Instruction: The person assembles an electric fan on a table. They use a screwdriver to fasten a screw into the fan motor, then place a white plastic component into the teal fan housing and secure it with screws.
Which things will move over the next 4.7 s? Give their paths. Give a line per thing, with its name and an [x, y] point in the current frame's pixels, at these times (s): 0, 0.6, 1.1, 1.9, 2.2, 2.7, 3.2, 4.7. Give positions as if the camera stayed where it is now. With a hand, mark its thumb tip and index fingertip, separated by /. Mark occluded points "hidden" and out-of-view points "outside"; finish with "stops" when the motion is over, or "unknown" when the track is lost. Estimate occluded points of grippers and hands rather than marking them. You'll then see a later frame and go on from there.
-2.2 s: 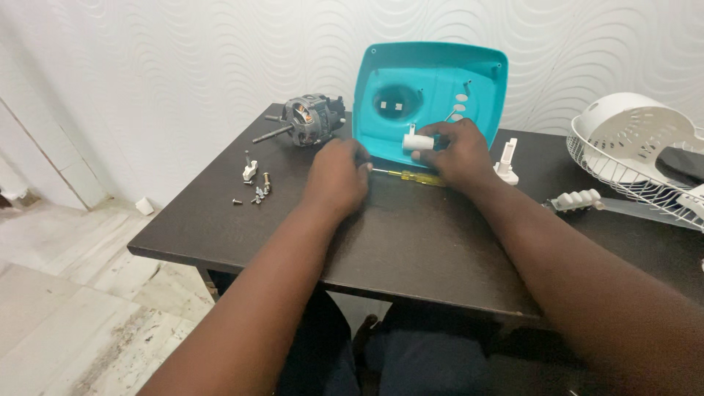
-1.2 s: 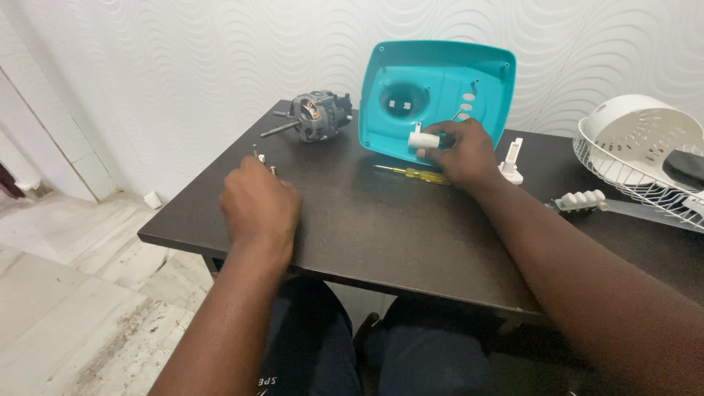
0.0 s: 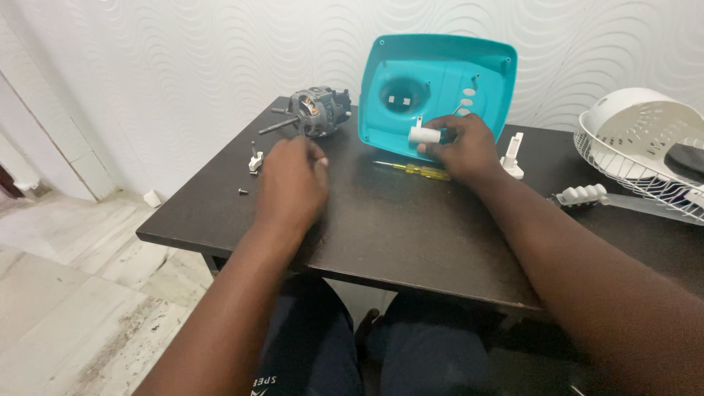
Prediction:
white cylindrical capacitor with wires: [425, 135] [433, 130] [436, 117] [442, 110] [439, 106] stops
left hand: [322, 161]/[317, 159] [418, 100]/[414, 93] [417, 95]/[412, 90] [422, 106]/[419, 102] [419, 102]/[416, 100] [416, 100]/[414, 101] [408, 91]/[413, 93] [420, 109]/[419, 109]
right hand: [421, 152]/[429, 129] [424, 145]/[436, 122] [426, 130]/[436, 107] [437, 119]/[464, 105] [445, 115]/[457, 99] [441, 125]/[443, 99] [440, 126]/[438, 102] [443, 119]/[449, 102]

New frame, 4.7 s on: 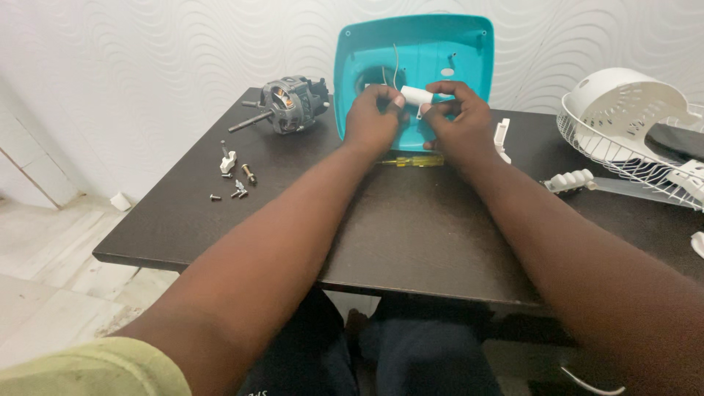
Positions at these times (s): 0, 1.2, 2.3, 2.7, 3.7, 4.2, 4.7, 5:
teal plastic fan base housing: [414, 81] [430, 81] stops
left hand: [400, 100]/[398, 100] [404, 103]/[398, 101] [414, 108]/[412, 101] [415, 111]/[411, 104] [420, 112]/[412, 114] [419, 112]/[409, 111] [417, 115]/[406, 113] [417, 112]/[409, 105]

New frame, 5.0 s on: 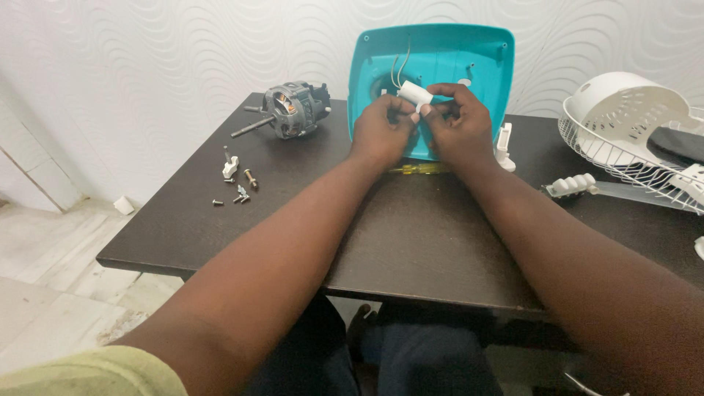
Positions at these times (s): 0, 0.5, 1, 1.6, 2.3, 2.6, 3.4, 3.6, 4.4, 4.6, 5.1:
white cylindrical capacitor with wires: [416, 93] [416, 94] [415, 93] [414, 95] [412, 93] [413, 92] [407, 102] [414, 102] [405, 107] stops
left hand: [416, 117]/[408, 110] [412, 114]/[408, 109] [411, 113]/[405, 115] [408, 111]/[408, 109] [403, 117]/[398, 106] [397, 129]/[395, 122] [409, 132]/[404, 123] [412, 126]/[403, 111] [406, 124]/[377, 101] stops
right hand: [423, 110]/[430, 91] [422, 110]/[430, 92] [419, 112]/[429, 91] [420, 116]/[428, 91] [417, 113]/[428, 90] [415, 116]/[430, 93] [418, 114]/[426, 106] [419, 111]/[428, 107] [420, 113]/[431, 113] [420, 111]/[430, 112] [427, 112]/[434, 107]

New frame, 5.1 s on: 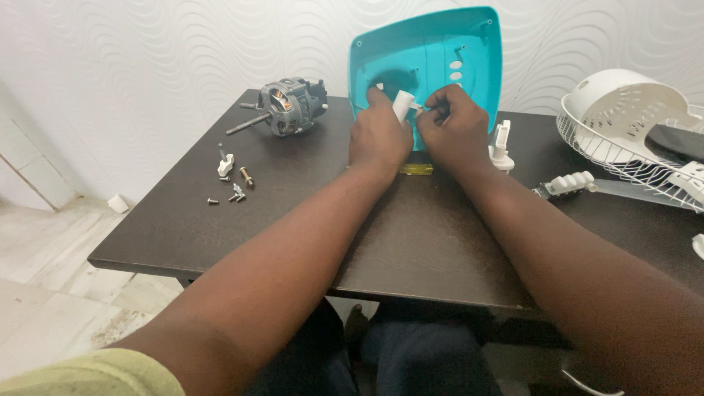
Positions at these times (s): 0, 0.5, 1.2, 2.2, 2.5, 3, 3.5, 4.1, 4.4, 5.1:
teal plastic fan base housing: [425, 78] [425, 78] [425, 78] [423, 79] [417, 80] [413, 80] [411, 79] [409, 75] [409, 77] [396, 79]
white cylindrical capacitor with wires: [403, 105] [403, 104] [401, 106] [397, 106] [389, 103] [386, 103] [387, 104] [386, 102] [387, 102] [382, 95]
yellow-handled screwdriver: [415, 169] [415, 169] [415, 169] [406, 170] [397, 160] [427, 118] [432, 118] [441, 116] [441, 115] [432, 121]
small metal screw: [420, 108] hidden hidden [415, 107] [407, 107] [404, 106] [405, 106] [403, 103] [403, 104] [397, 105]
left hand: [402, 121]/[375, 99] [404, 123]/[374, 100] [408, 126]/[381, 109] [397, 123]/[381, 105] [390, 120]/[376, 106] [388, 119]/[370, 106] [391, 120]/[374, 104] [392, 116]/[362, 100] [391, 115]/[364, 101] [378, 114]/[370, 104]
right hand: [425, 110]/[432, 104] [417, 109]/[429, 107] [420, 110]/[427, 105] [401, 172]/[407, 156] [406, 162]/[409, 155] [437, 106]/[437, 109] [430, 115]/[442, 108] [427, 112]/[429, 111] [427, 114]/[429, 113] [416, 122]/[413, 125]

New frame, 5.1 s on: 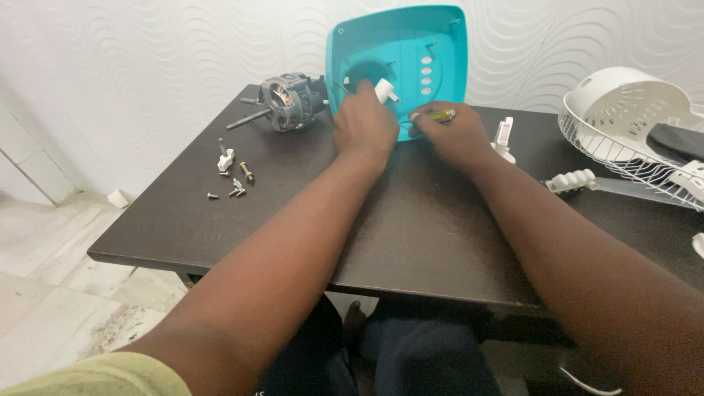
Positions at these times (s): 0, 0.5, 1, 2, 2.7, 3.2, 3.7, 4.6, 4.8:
yellow-handled screwdriver: [433, 117] [431, 119] [431, 118] [432, 109] [428, 107] [428, 104] [426, 102] [431, 111] [431, 110]
left hand: [379, 109]/[371, 99] [383, 107]/[366, 91] [375, 106]/[373, 81] [373, 105]/[380, 71] [372, 101]/[367, 85] [372, 103]/[370, 86] [372, 103]/[373, 84] [375, 108]/[377, 83] [374, 104]/[379, 79]
right hand: [416, 118]/[413, 120] [417, 122]/[411, 120] [417, 120]/[414, 119] [416, 108]/[425, 99] [410, 104]/[425, 96] [411, 103]/[425, 98] [404, 100]/[421, 89] [415, 106]/[427, 102] [418, 106]/[427, 99]

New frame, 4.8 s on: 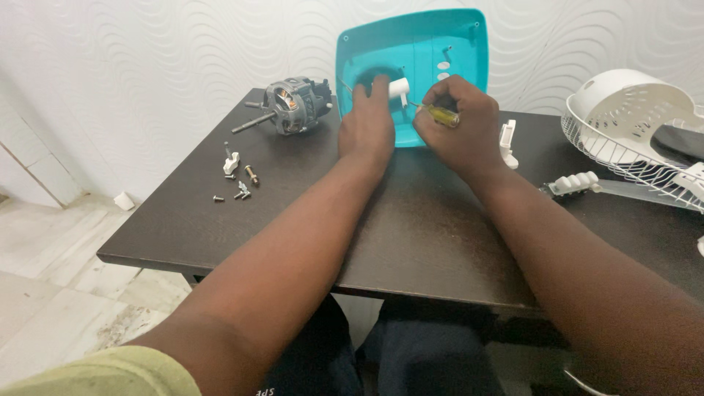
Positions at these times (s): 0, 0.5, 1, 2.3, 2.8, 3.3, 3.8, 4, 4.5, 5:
left hand: [378, 106]/[384, 81] [379, 106]/[384, 81] [381, 104]/[386, 78] [381, 108]/[389, 72] [381, 108]/[386, 74] [379, 106]/[386, 72] [379, 106]/[376, 77] [375, 103]/[371, 87] [387, 103]/[369, 100] [392, 107]/[375, 88]
right hand: [423, 108]/[431, 101] [422, 110]/[430, 106] [414, 97]/[433, 98] [417, 102]/[428, 103] [418, 97]/[437, 121] [416, 100]/[431, 98] [422, 102]/[434, 104] [422, 106]/[434, 109] [417, 113]/[432, 116] [424, 108]/[431, 103]

